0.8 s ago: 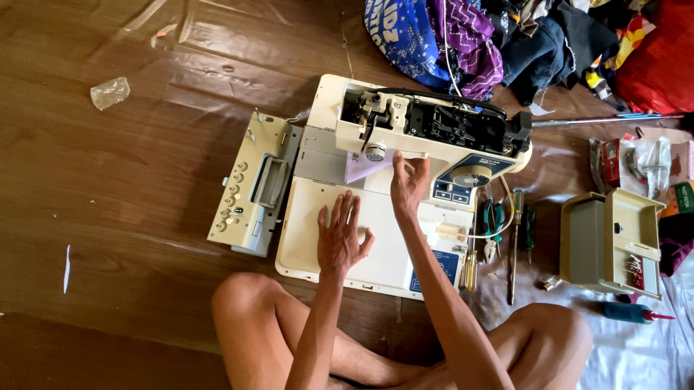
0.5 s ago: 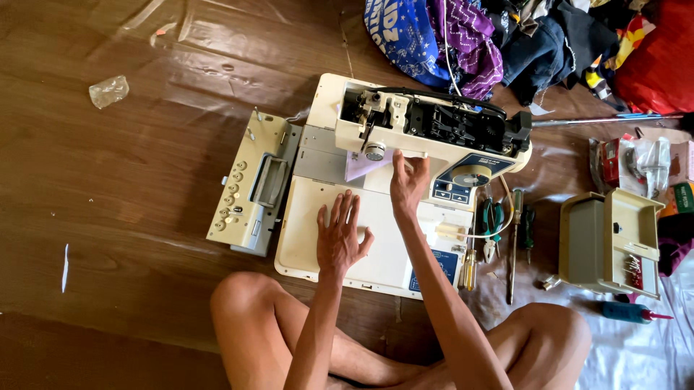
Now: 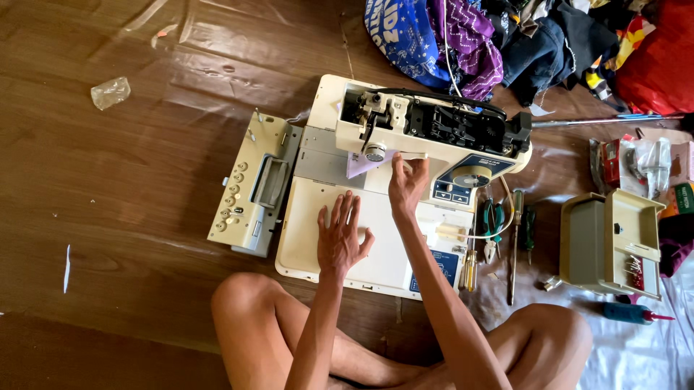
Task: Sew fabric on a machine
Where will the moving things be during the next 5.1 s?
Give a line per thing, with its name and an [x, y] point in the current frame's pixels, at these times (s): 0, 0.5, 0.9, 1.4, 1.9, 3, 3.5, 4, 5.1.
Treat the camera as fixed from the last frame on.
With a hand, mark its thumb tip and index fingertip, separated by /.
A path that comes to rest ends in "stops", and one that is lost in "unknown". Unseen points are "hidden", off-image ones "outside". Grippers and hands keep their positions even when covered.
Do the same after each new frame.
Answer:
pale lilac fabric piece: [362, 164] [362, 164] [362, 164] [362, 164] [362, 164] [405, 229] [488, 248] [555, 238] [555, 238]
left hand: [368, 230]/[359, 199] [368, 230]/[359, 199] [368, 230]/[359, 199] [367, 231]/[359, 200] [367, 228]/[358, 198] [379, 241]/[378, 227] [472, 270]/[475, 250] [431, 244]/[432, 217] [416, 251]/[418, 222]
right hand: [399, 154]/[408, 155] [377, 169]/[391, 156] [374, 159]/[389, 152] [392, 165]/[389, 155] [417, 154]/[406, 149] [441, 239]/[436, 234] [492, 254]/[496, 238] [470, 230]/[472, 221] [428, 253]/[426, 243]

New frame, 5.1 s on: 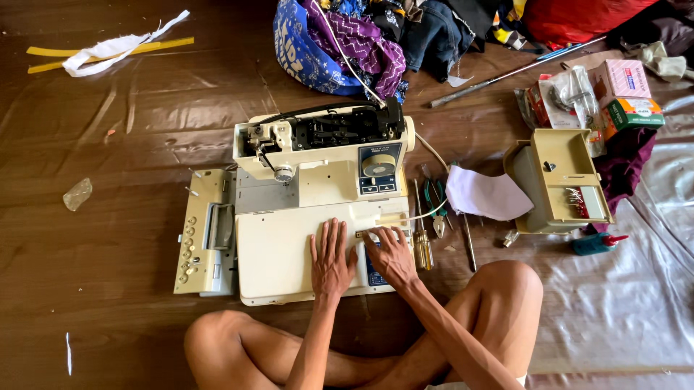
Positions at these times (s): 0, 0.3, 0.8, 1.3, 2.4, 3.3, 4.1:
left hand: [354, 249]/[345, 222] [355, 249]/[345, 223] [354, 248]/[344, 223] [283, 247]/[265, 230] [278, 252]/[250, 229] [335, 176]/[311, 145] [266, 259]/[233, 246]
right hand: [370, 247]/[364, 239] [369, 248]/[359, 239] [367, 249]/[359, 244] [403, 218]/[413, 200] [399, 190]/[401, 176] [384, 112]/[386, 95] [394, 223]/[405, 214]

